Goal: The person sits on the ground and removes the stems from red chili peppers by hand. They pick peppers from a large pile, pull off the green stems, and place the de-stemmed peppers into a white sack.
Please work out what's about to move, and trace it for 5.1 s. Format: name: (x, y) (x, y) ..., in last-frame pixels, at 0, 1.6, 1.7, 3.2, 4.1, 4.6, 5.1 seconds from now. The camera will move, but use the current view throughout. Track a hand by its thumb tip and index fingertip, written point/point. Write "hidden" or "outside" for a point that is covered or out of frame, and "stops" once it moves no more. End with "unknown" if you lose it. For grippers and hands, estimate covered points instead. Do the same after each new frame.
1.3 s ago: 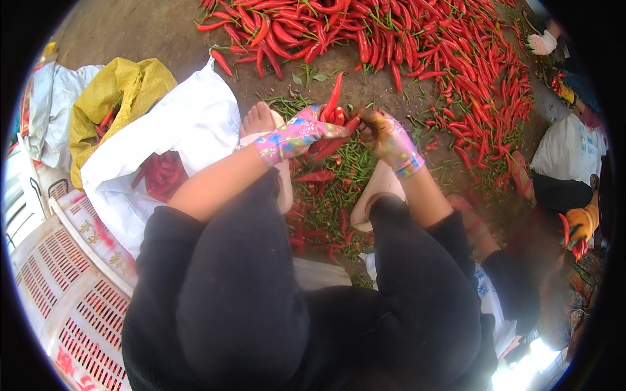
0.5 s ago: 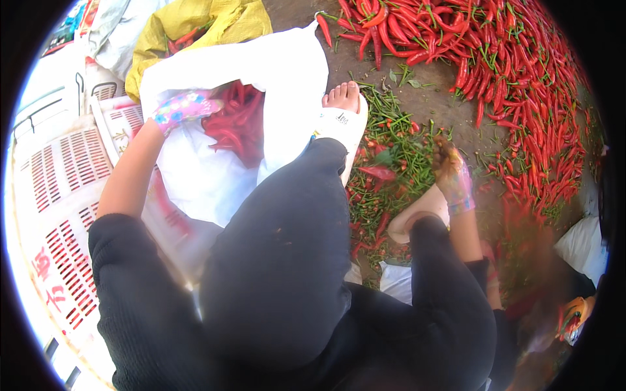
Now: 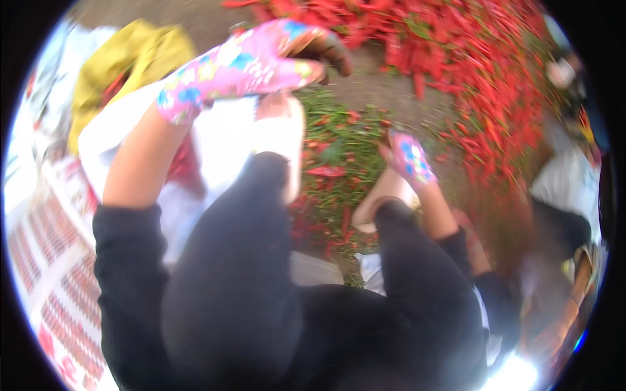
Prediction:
bunch of red chili peppers: hidden (363, 121) (364, 121) (354, 123) (341, 105) (343, 106) (324, 95)
left hand: (324, 76)/(342, 71) (360, 131)/(359, 122) (360, 132)/(359, 123) (359, 135)/(361, 131) (355, 111)/(357, 112) (346, 92)/(353, 96) (335, 92)/(339, 91)
right hand: (382, 145)/(389, 137) (379, 129)/(379, 114) (378, 128)/(377, 111) (374, 121)/(372, 105) (383, 62)/(400, 63) (362, 122)/(376, 122) (396, 86)/(394, 77)

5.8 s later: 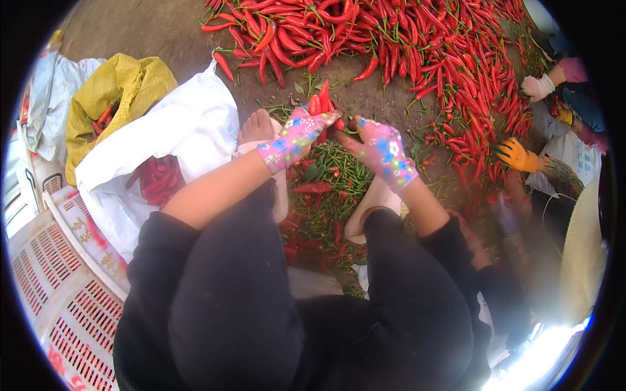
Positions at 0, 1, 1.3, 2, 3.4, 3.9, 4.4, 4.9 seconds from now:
bunch of red chili peppers: (322, 110) (311, 104) (310, 114) (329, 122) (322, 125) (317, 124) (319, 141) (284, 101)
red chili pepper: (368, 69) (368, 69) (372, 65) (335, 149) hidden hidden hidden hidden
left hand: (336, 111)/(336, 115) (326, 116)/(324, 114) (317, 124)/(322, 115) (344, 134)/(340, 129) (329, 121)/(333, 121) (324, 124)/(326, 124) (329, 134)/(331, 140) (287, 86)/(293, 89)
right hand: (339, 135)/(353, 128) (360, 158)/(358, 144) (364, 88)/(362, 79) (347, 126)/(355, 126) (337, 150)/(343, 147) (332, 142)/(343, 143) (341, 167)/(343, 165) (332, 202)/(338, 201)

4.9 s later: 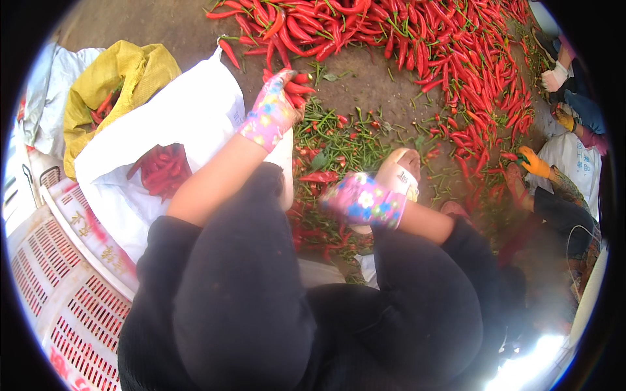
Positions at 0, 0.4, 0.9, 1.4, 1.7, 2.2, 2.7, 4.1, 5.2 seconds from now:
bunch of red chili peppers: (291, 90) (317, 109) (326, 124) (329, 128) (330, 129) (325, 124) (332, 113) (351, 101) (319, 104)
left hand: (295, 75)/(301, 78) (321, 97)/(327, 103) (335, 113)/(340, 116) (334, 114)/(337, 120) (334, 112)/(338, 117) (329, 110)/(332, 112) (348, 117)/(348, 110) (371, 120)/(363, 99) (334, 106)/(335, 100)
right hand: (341, 192)/(346, 191) (353, 136)/(353, 112) (347, 139)/(339, 115) (350, 132)/(349, 111) (354, 125)/(350, 108) (391, 113)/(376, 89) (391, 110)/(371, 92) (383, 125)/(368, 95) (384, 93)/(394, 85)

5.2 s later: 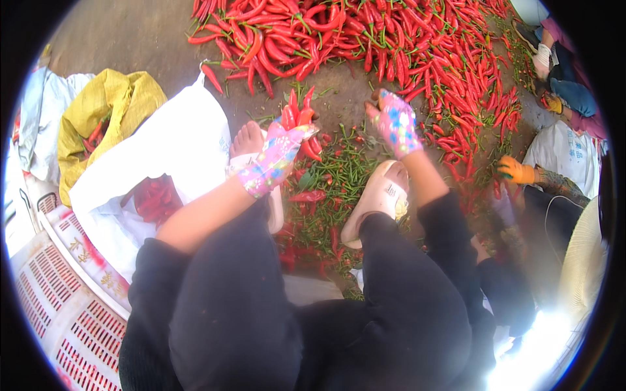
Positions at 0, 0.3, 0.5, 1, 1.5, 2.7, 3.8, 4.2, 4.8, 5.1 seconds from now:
bunch of red chili peppers: (300, 125) (299, 123) (305, 116) (328, 144) (324, 145) (208, 155) hidden hidden hidden hidden
red chili pepper: (369, 59) (378, 65) (360, 88) (342, 163) (328, 170) hidden hidden hidden hidden hidden
red chili pepper: hidden hidden hidden hidden hidden hidden (402, 75) (392, 93) (353, 158) (360, 169)
left hand: (315, 126)/(316, 120) (311, 122)/(314, 120) (313, 111)/(319, 109) (340, 148)/(349, 138) (334, 147)/(341, 145) (213, 184)/(220, 164) (317, 147)/(330, 142) (348, 130)/(358, 130) (356, 155)/(358, 149) (355, 172)/(360, 170)
right hand: (366, 107)/(376, 98) (370, 81)/(381, 87) (356, 113)/(358, 124) (357, 127)/(361, 149) (345, 138)/(346, 144) (380, 146)/(384, 151) (399, 93)/(411, 90) (392, 116)/(401, 118) (370, 150)/(376, 156) (376, 137)/(369, 156)

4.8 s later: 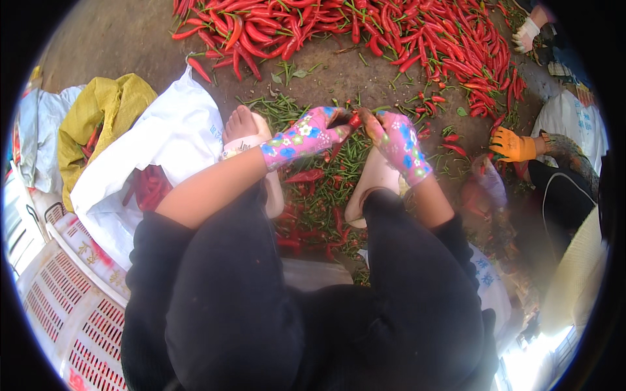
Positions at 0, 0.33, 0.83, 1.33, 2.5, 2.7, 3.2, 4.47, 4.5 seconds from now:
white woven sack: (150, 161) (150, 161) (150, 161) (150, 161) (150, 161) (172, 174) (167, 165) (199, 146) (199, 146)
red chili pepper: (346, 130) (354, 141) (320, 112) (313, 76) hidden hidden hidden hidden hidden
red chili pepper: (375, 46) (375, 46) (376, 48) (337, 95) hidden hidden hidden hidden hidden
heap of red chili peppers: hidden hidden hidden hidden (183, 59) (183, 59) (183, 59) outside outside
left hand: (349, 127)/(352, 122) (349, 145)/(355, 143) (333, 121)/(334, 120) (329, 82)/(331, 88) (166, 184)/(153, 168) (146, 192)/(138, 176) (201, 225)/(200, 213) outside outside
right hand: (363, 121)/(371, 127) (368, 106)/(364, 127) (382, 65)/(392, 60) (348, 113)/(357, 104) (406, 254)/(404, 209) (393, 297)/(399, 266) (359, 323)/(375, 285) unknown

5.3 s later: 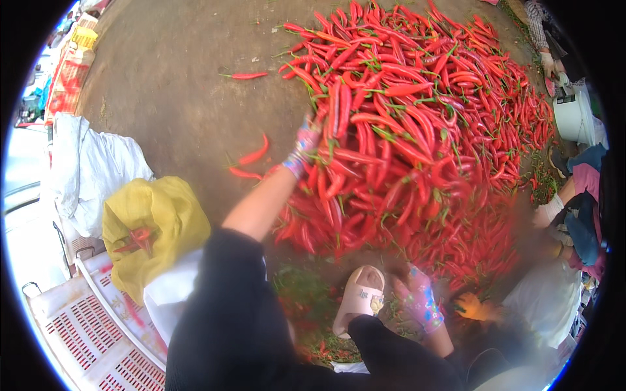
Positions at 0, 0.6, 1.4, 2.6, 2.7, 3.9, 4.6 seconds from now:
heap of red chili peppers: (352, 152) (345, 190) stops
red chili pepper: hidden hidden hidden (354, 254) (354, 254) (325, 245) (313, 303)
left hand: (323, 123)/(317, 109) (251, 86)/(234, 74) (248, 166)/(231, 148) (336, 246)/(328, 246) (346, 251)/(340, 257) (319, 244)/(320, 239) (326, 297)/(330, 293)
right hand: (395, 279)/(393, 266) (395, 291)/(394, 279) (387, 304)/(390, 293) (353, 274)/(369, 268) (349, 264)/(361, 261) (328, 264)/(338, 262) (340, 288)/(335, 294)

